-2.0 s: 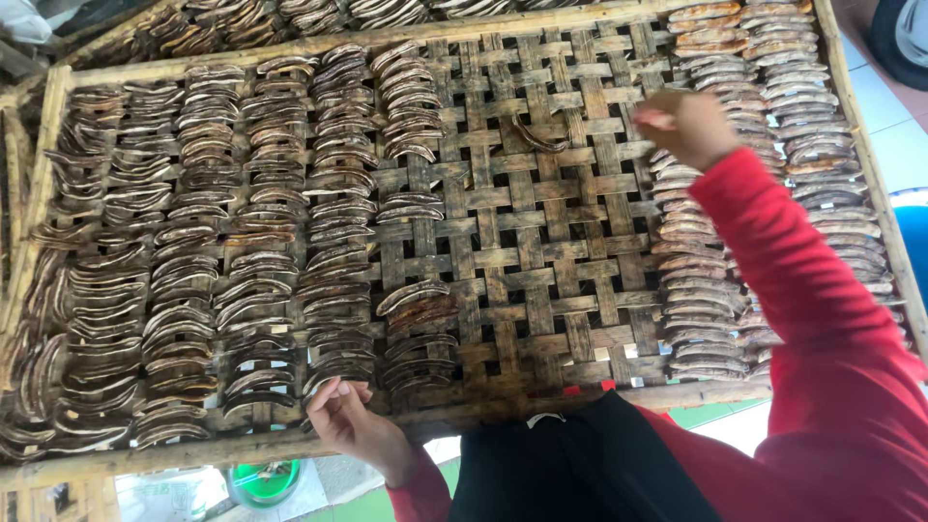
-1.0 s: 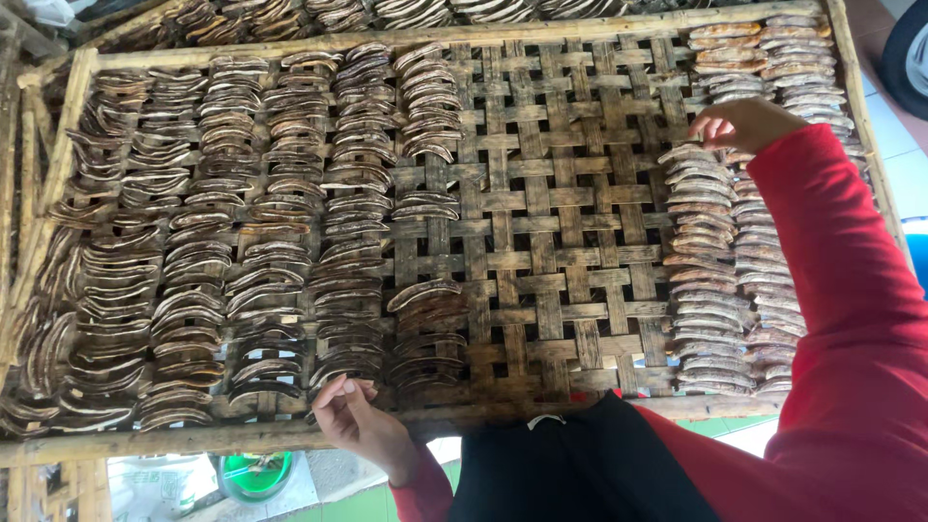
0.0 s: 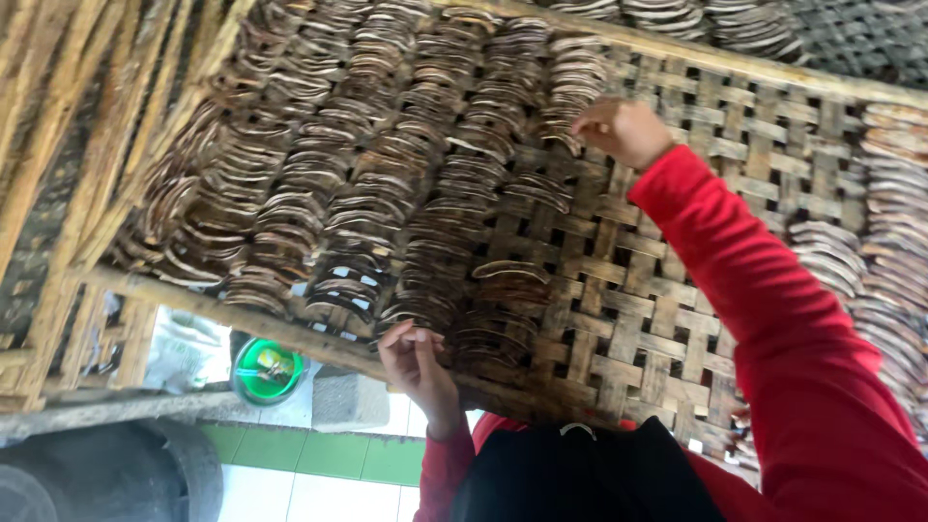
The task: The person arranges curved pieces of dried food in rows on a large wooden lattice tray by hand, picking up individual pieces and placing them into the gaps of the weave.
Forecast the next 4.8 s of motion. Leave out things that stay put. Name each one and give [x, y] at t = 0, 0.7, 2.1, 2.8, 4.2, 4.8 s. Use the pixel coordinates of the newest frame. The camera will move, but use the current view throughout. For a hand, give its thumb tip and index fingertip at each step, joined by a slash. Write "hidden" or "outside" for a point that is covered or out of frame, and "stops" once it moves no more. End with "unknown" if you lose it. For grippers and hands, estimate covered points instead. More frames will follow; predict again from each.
pale-edged dried banana slice: [566, 130] [587, 120] [836, 223] [857, 215] stops
left hand: [421, 331]/[408, 324] [425, 330]/[416, 324] [438, 322]/[435, 318] [425, 334]/[419, 328] [464, 323]/[450, 311] [445, 320]/[430, 312]
right hand: [583, 134]/[574, 128] [582, 106]/[577, 105] [863, 233]/[860, 219] [692, 133]/[686, 130] [512, 265]/[508, 241] [498, 272]/[495, 259]

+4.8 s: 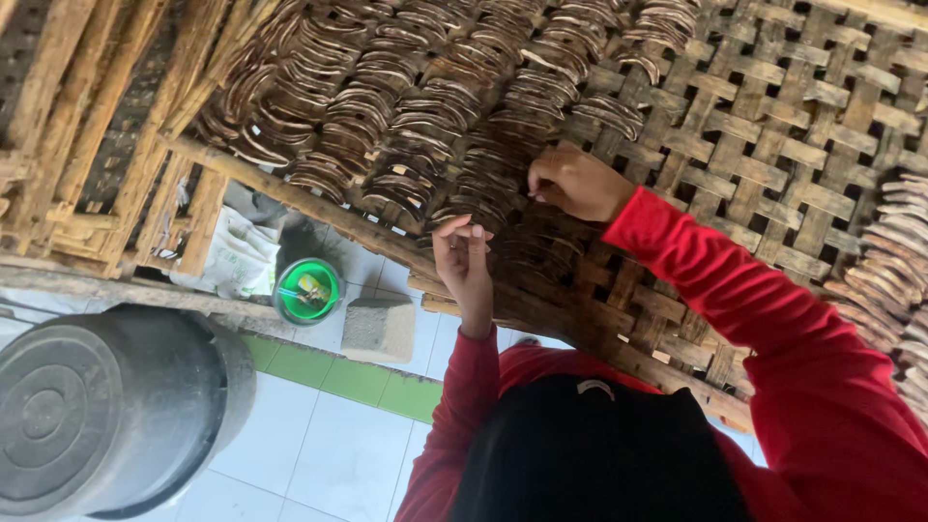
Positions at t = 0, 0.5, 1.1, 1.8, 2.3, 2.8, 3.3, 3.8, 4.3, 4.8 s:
bunch of reddish-brown dried banana slices: [558, 207] [543, 208] [641, 189] [694, 211] [762, 176] outside outside outside stops
left hand: [478, 230]/[466, 219] [475, 227]/[463, 218] [479, 232]/[468, 222] [472, 228]/[463, 221] [473, 224]/[468, 219] [478, 224]/[474, 220] [477, 222]/[473, 217] [478, 223]/[474, 219] [449, 223]/[443, 215] [439, 218]/[427, 208]
right hand: [536, 200]/[535, 187] [534, 222]/[532, 205] [672, 182]/[662, 178] [716, 228]/[729, 215] [773, 181]/[767, 176] outside [922, 180]/outside [922, 189]/[925, 175] [761, 130]/[754, 127] [511, 224]/[506, 212]

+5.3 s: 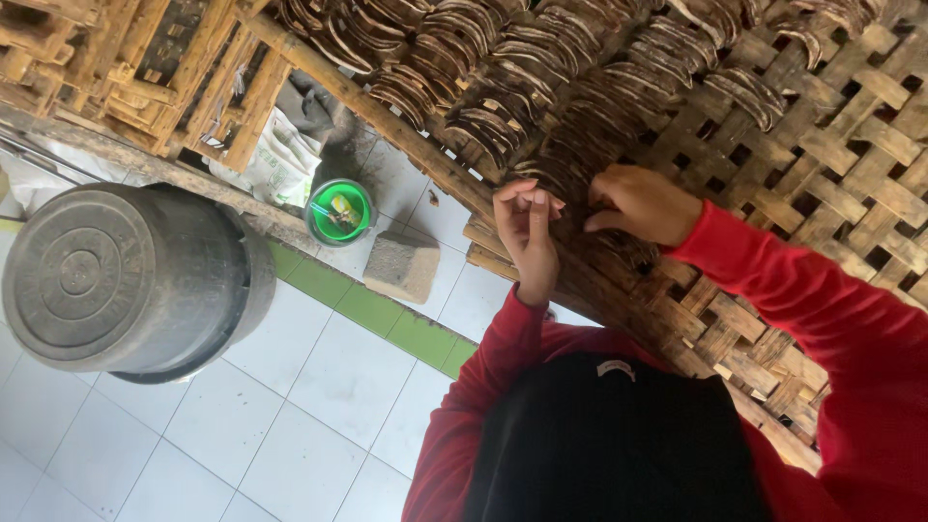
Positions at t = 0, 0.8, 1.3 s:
bunch of dark brown dried banana slices: [618, 239] [661, 246] [811, 243]
left hand: [541, 197]/[530, 186] [596, 197]/[592, 177] [784, 210]/[790, 218]
right hand: [588, 226]/[599, 202] [658, 250]/[649, 237] [908, 307]/[884, 297]

